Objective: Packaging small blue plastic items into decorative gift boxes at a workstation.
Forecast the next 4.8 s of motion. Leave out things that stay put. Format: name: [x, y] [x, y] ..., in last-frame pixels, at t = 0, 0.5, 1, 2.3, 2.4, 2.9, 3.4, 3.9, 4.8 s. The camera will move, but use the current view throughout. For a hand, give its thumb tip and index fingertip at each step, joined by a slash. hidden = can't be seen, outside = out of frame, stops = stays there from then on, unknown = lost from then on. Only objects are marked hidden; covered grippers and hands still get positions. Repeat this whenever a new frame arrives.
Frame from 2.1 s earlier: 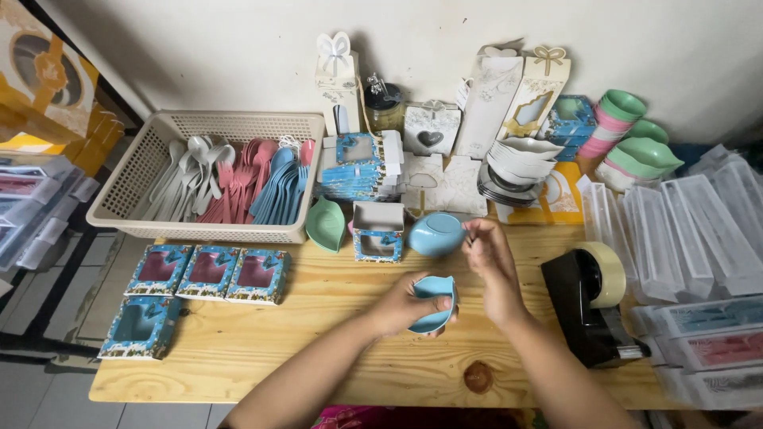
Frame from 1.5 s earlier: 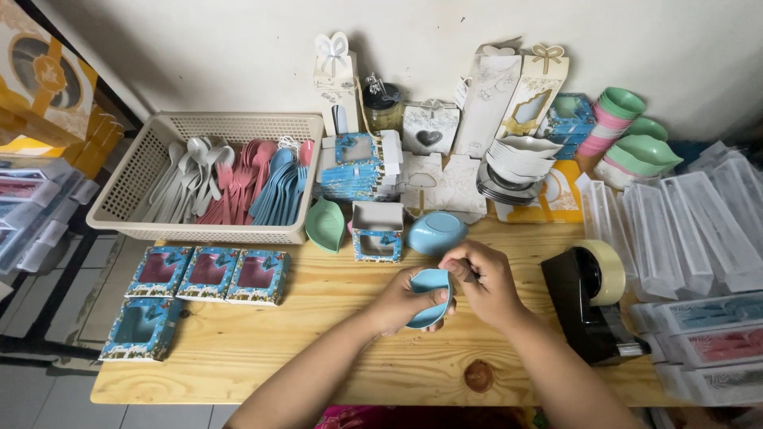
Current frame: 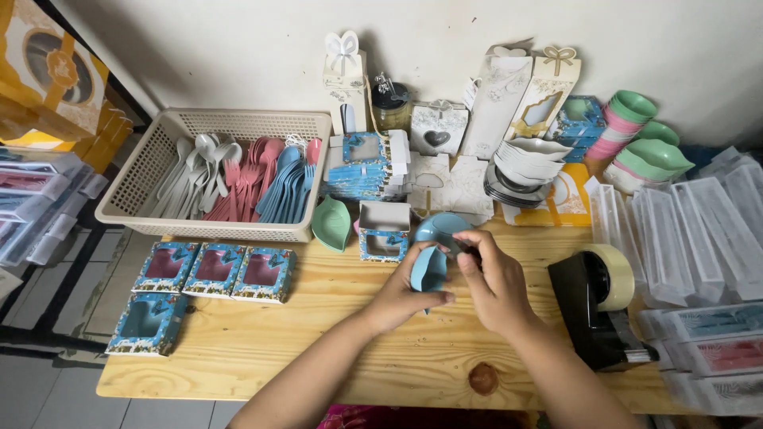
blue leaf-shaped plastic dish: [428, 269] [418, 266] [426, 273] [434, 278] [432, 278] [447, 296] [430, 291] stops
small black thread snips: [463, 250] [455, 267] [463, 263] [471, 256] [481, 247] [482, 263] [455, 253] [448, 252] [457, 261]
left hand: [453, 298]/[446, 248] [446, 292]/[435, 245] [450, 295]/[441, 250] [450, 296]/[448, 255] [450, 296]/[447, 255] [452, 279]/[462, 261] [443, 267]/[448, 261] [432, 261]/[440, 256] [431, 263]/[439, 258]
right hand: [461, 253]/[457, 235] [440, 273]/[459, 250] [447, 265]/[470, 249] [452, 257]/[476, 238] [464, 246]/[489, 230] [457, 255]/[460, 266] [461, 249]/[442, 238] [460, 252]/[446, 264] [466, 245]/[458, 265]

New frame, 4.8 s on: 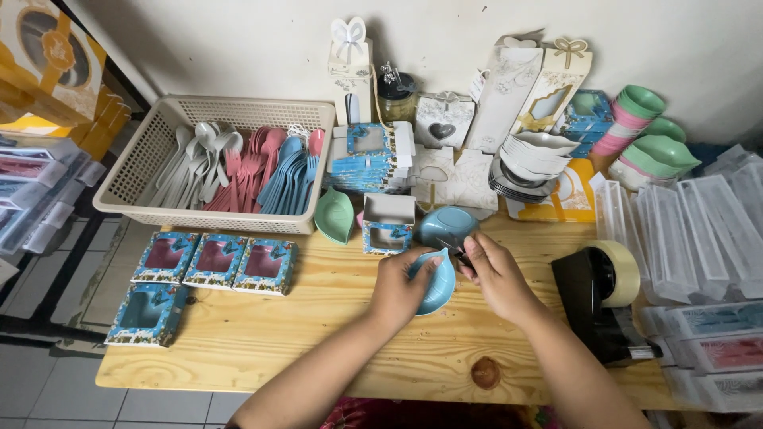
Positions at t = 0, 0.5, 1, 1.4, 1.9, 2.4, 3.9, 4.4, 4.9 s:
small black thread snips: [460, 255] [452, 250] [450, 249] [445, 250] [444, 252] [444, 254] [443, 249] stops
left hand: [434, 257]/[442, 252] [433, 256]/[441, 251] [435, 257]/[442, 253] [434, 256]/[441, 254] [430, 260]/[431, 258] [427, 262]/[426, 261] [427, 258]/[427, 257] stops
right hand: [469, 239]/[460, 260] [465, 246]/[453, 257] [459, 246]/[449, 257] [459, 250]/[453, 262] [456, 255]/[455, 264] [457, 256]/[456, 265] [456, 251]/[456, 265] [463, 247]/[441, 244] [459, 252]/[441, 253]

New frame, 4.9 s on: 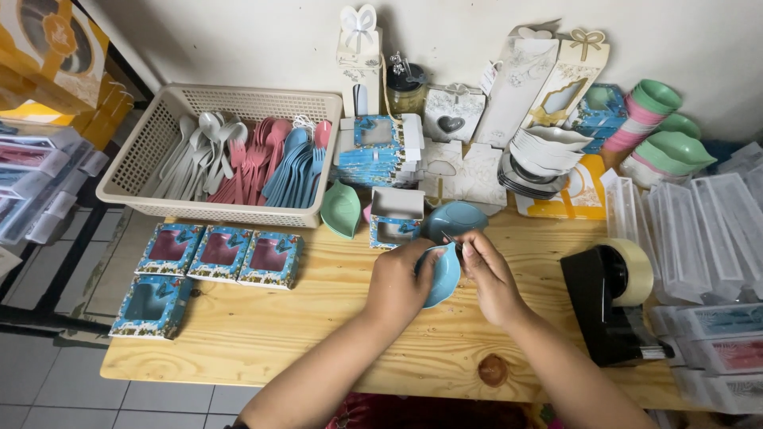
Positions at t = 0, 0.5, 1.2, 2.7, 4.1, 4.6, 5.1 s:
blue leaf-shaped plastic dish: [441, 274] [440, 272] [438, 266] [444, 280] [427, 268] [429, 270] [437, 276]
small black thread snips: [455, 242] [454, 243] [454, 243] [457, 249] [467, 253] [470, 253] [476, 250]
left hand: [436, 248]/[438, 251] [429, 251]/[429, 249] [422, 254]/[428, 247] [441, 253]/[444, 255] [433, 239]/[437, 244] [433, 240]/[439, 245] [443, 247]/[447, 252]
right hand: [467, 249]/[449, 249] [467, 247]/[451, 251] [464, 246]/[460, 260] [466, 246]/[445, 251] [459, 253]/[472, 240] [459, 251]/[475, 242] [466, 243]/[480, 233]

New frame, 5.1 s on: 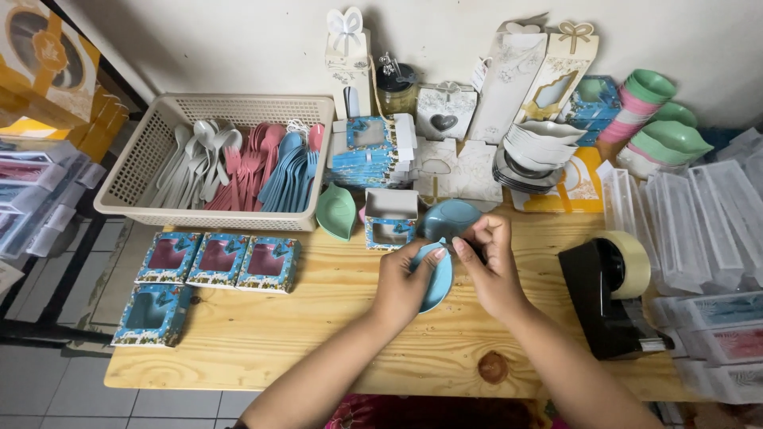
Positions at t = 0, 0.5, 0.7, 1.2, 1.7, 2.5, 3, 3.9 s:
right hand: [462, 240]/[475, 230] [458, 251]/[475, 233] [463, 245]/[480, 229] [461, 248]/[478, 232] [461, 248]/[477, 233] [468, 235]/[482, 223] [452, 246]/[452, 242] [450, 244]/[452, 239]

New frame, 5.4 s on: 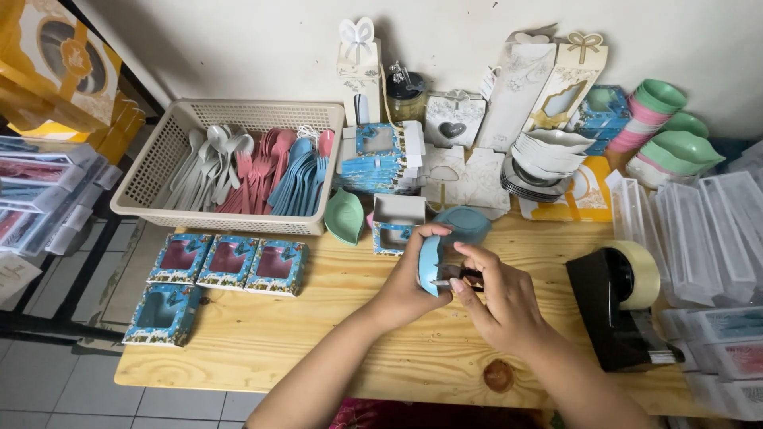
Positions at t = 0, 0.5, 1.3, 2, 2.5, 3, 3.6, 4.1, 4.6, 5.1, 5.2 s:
blue leaf-shaped plastic dish: [429, 265] [428, 262] [432, 265] [451, 281] [439, 269] [449, 285] [435, 266] [436, 264] [442, 270] stops
small black thread snips: [460, 278] [461, 274] [466, 269] [483, 257] [472, 271] [476, 261] [465, 275] [464, 273] [470, 273] stops
left hand: [446, 289]/[446, 232] [447, 288]/[446, 235] [451, 294]/[453, 241] [461, 303]/[468, 246] [449, 288]/[455, 233] [454, 299]/[463, 248] [445, 286]/[450, 236] [452, 287]/[453, 238] stops
right hand: [458, 281]/[458, 245] [456, 273]/[460, 241] [463, 267]/[471, 237] [474, 260]/[486, 233] [467, 275]/[471, 240] [468, 265]/[477, 237] [458, 277]/[468, 249] [456, 273]/[467, 249] [463, 269]/[472, 244] stops

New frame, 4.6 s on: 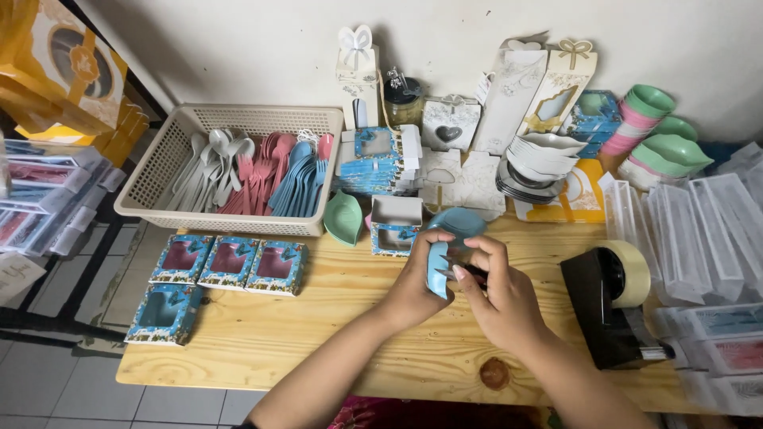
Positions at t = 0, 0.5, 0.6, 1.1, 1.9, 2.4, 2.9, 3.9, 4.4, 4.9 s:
blue leaf-shaped plastic dish: [438, 269] [437, 268] [437, 268] [435, 269] [437, 272] [454, 286] [439, 271] stops
small black thread snips: [465, 272] [463, 269] [464, 267] [465, 273] [467, 272] [482, 258] [468, 270] [471, 272] [475, 273] [468, 282]
left hand: [445, 286]/[450, 238] [444, 287]/[448, 238] [445, 288]/[451, 240] [443, 288]/[448, 239] [446, 293]/[451, 243] [456, 303]/[465, 255] [445, 288]/[452, 241] stops
right hand: [458, 268]/[467, 244] [456, 271]/[466, 246] [460, 267]/[469, 243] [459, 278]/[469, 246] [459, 276]/[469, 245] [471, 261]/[481, 235] [464, 268]/[470, 241] [464, 268]/[461, 268] [461, 267]/[458, 271] [463, 280]/[464, 274]

